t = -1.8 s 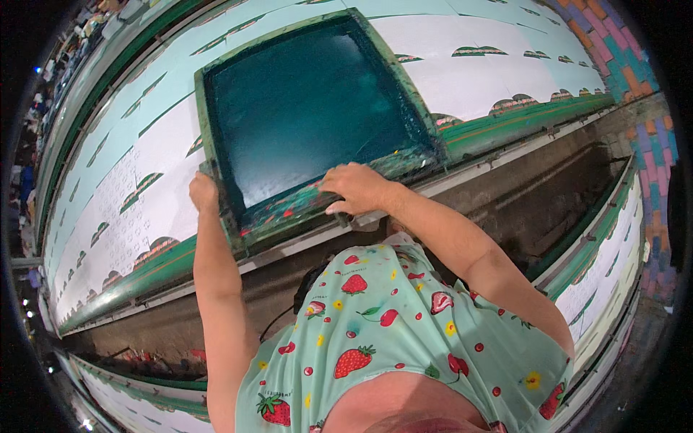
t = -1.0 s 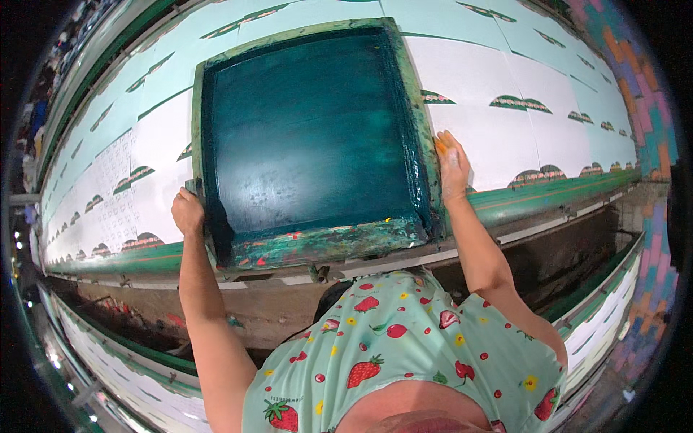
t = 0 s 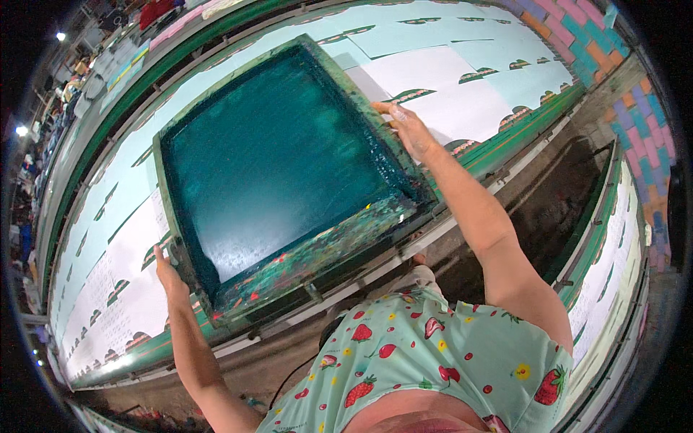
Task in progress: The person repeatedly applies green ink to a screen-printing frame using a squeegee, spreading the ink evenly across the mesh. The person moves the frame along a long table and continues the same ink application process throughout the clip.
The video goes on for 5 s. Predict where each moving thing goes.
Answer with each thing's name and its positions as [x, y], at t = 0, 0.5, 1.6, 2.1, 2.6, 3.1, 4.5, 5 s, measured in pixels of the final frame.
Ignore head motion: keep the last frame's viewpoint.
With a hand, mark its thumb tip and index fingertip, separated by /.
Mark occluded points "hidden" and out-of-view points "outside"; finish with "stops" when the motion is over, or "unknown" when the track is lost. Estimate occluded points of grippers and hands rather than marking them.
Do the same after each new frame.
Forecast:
green screen-printing frame: [279, 173] [402, 124] [442, 108] stops
long paint-stained squeegee: [316, 252] [454, 184] [490, 158] [484, 147] [485, 153] [432, 91] [413, 71] [470, 132]
left hand: [155, 245]/[180, 247] [277, 174]/[297, 182] [350, 149]/[359, 164] [367, 137]/[366, 157] [375, 135]/[367, 150] [373, 145]/[364, 157] [364, 155]/[367, 171] [363, 147]/[359, 157]
right hand: [391, 106]/[371, 107] [490, 82]/[476, 82] [510, 159]/[500, 150] [499, 142]/[487, 140] [500, 147]/[485, 142] [444, 92]/[428, 85] [422, 72]/[410, 68] [481, 132]/[471, 129]

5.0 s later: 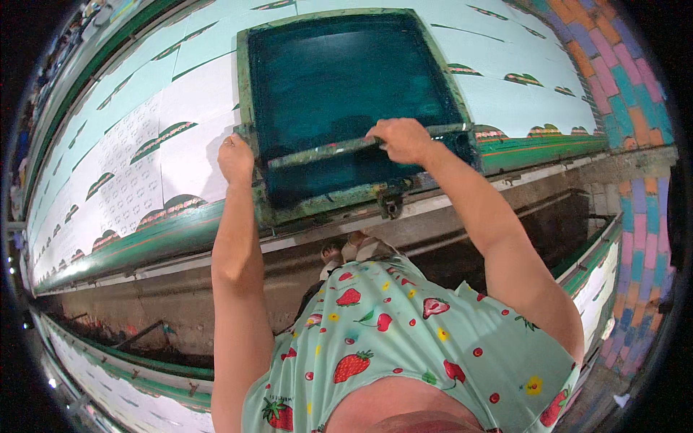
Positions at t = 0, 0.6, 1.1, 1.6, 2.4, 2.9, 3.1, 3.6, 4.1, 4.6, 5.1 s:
green screen-printing frame: [352, 106] [361, 104] [366, 95] [359, 103] [459, 82] [517, 93] [524, 94] [530, 95] [531, 101] stops
long paint-stained squeegee: [368, 143] [392, 177] [385, 184] [389, 184] [482, 148] [546, 147] [553, 148] [557, 150] [559, 148] [554, 145] [553, 146]
left hand: [234, 134]/[236, 141] [227, 132]/[227, 142] [214, 145]/[213, 159] [216, 150]/[217, 163] [297, 69]/[314, 91] [460, 73]/[463, 90] [480, 80]/[480, 96] [495, 87]/[490, 98] [488, 90]/[475, 109] [503, 89]/[485, 106] [501, 88]/[484, 104]
right hand: [384, 147]/[372, 139] [388, 202]/[380, 181] [458, 115]/[457, 94] [484, 102]/[467, 98] [547, 84]/[529, 75] [575, 103]/[563, 97] [579, 107]/[568, 100] [577, 111]/[569, 105] [566, 153]/[562, 146] [566, 150]/[560, 141] [560, 148]/[554, 140]

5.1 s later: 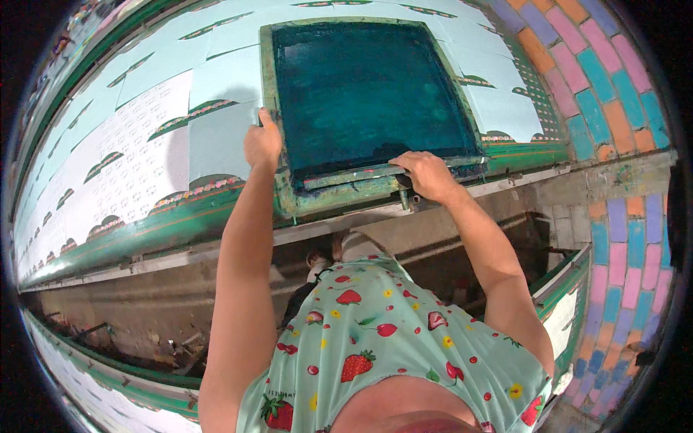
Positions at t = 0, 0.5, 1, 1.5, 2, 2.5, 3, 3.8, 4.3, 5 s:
green screen-printing frame: [368, 108] [368, 108] [368, 108] [368, 108] [368, 108] [368, 108] [378, 103] [396, 98] [472, 93] [534, 112]
long paint-stained squeegee: [392, 171] [372, 94] [347, 31] [349, 33] [373, 96] [396, 172] [368, 185] [401, 184] [472, 154] [538, 155]
left hand: [263, 110]/[262, 135] [256, 119]/[258, 143] [249, 130]/[254, 152] [247, 135]/[255, 154] [254, 128]/[253, 138] [255, 116]/[256, 126] [238, 124]/[233, 138] [232, 133]/[230, 149] [297, 70]/[316, 97] [462, 85]/[463, 103]
right hand: [410, 173]/[393, 162] [382, 98]/[365, 87] [354, 35]/[340, 27] [357, 36]/[347, 29] [380, 99]/[369, 93] [396, 176]/[388, 162] [445, 141]/[443, 126] [482, 123]/[472, 115] [526, 99]/[515, 89] [568, 117]/[556, 111]

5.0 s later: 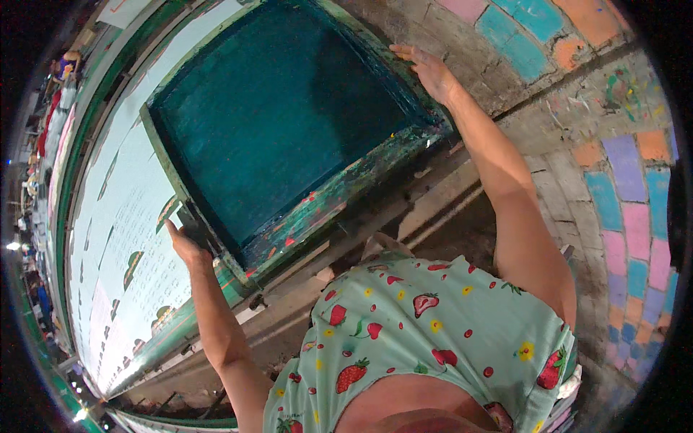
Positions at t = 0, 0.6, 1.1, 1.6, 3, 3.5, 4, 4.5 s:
green screen-printing frame: [290, 128] [315, 111] [323, 105] [330, 108] [311, 105] stops
long paint-stained squeegee: [341, 195] [372, 178] [383, 168] [385, 167] [368, 172] [308, 91] [256, 38] [257, 40]
left hand: [164, 221]/[192, 218] [186, 203]/[213, 200] [195, 193]/[222, 189] [199, 189]/[226, 186] [215, 173]/[237, 185] [213, 186]/[235, 194] [211, 200]/[232, 208] [214, 201]/[229, 208]
right hand: [412, 47]/[389, 49] [445, 43]/[420, 44] [455, 41]/[430, 43] [447, 44]/[424, 44] [391, 163]/[364, 159] [318, 87]/[297, 88] [267, 36]/[250, 37] [262, 42]/[249, 41]

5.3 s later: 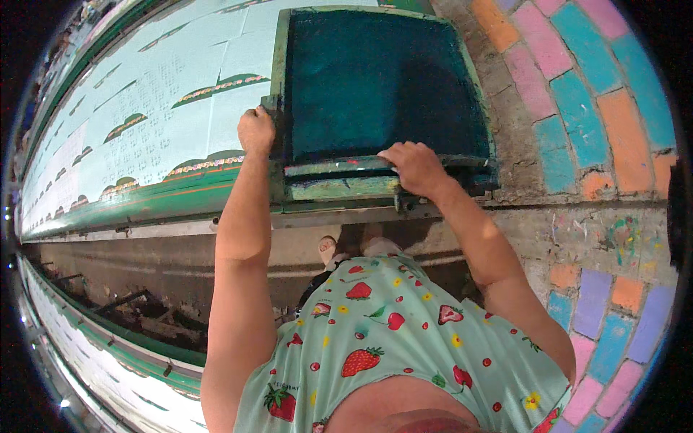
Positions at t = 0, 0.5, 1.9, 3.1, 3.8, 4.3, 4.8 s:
green screen-printing frame: [381, 100] [381, 117] [420, 83] [431, 110] [388, 56] outside outside
long paint-stained squeegee: [387, 165] [364, 184] [449, 164] [473, 149] [448, 79] [420, 3] outside
left hand: [259, 106]/[258, 116] [235, 108]/[232, 120] [253, 89]/[268, 121] [408, 337]/[393, 315] [443, 268]/[421, 245] [449, 109]/[423, 120] [436, 72]/[418, 73]
right hand: [393, 168]/[382, 155] [478, 139]/[468, 129] [535, 126]/[515, 116] [460, 43]/[429, 41] outside outside outside

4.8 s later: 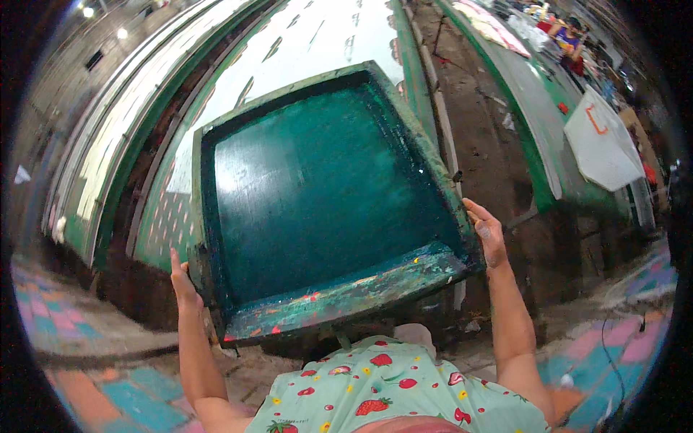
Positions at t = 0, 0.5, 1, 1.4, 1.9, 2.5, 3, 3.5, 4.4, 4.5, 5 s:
green screen-printing frame: [330, 200] [303, 218] [300, 242] [288, 267] [270, 266] [285, 231] [306, 225] [299, 229] stops
long paint-stained squeegee: [349, 294] [340, 306] [364, 306] [368, 305] [366, 280] [379, 242] [380, 241] [382, 237] [373, 229] [356, 222] [236, 206]
left hand: [169, 251]/[193, 252] [175, 292]/[193, 287] [197, 363]/[217, 348] [230, 406]/[230, 390] [261, 410]/[260, 396] [278, 383]/[272, 379] [274, 361]/[289, 350] [272, 352]/[298, 345] [273, 336]/[287, 334] [274, 337]/[290, 334] [286, 348]/[296, 348]
right hand: [476, 222]/[462, 200] [461, 213]/[446, 191] [428, 198]/[406, 184] [395, 191]/[371, 180] [347, 149]/[335, 154] [360, 116]/[348, 121] [361, 113]/[351, 110] [399, 204]/[383, 207] [383, 215]/[365, 227] [364, 211]/[346, 223] [242, 199]/[227, 211]

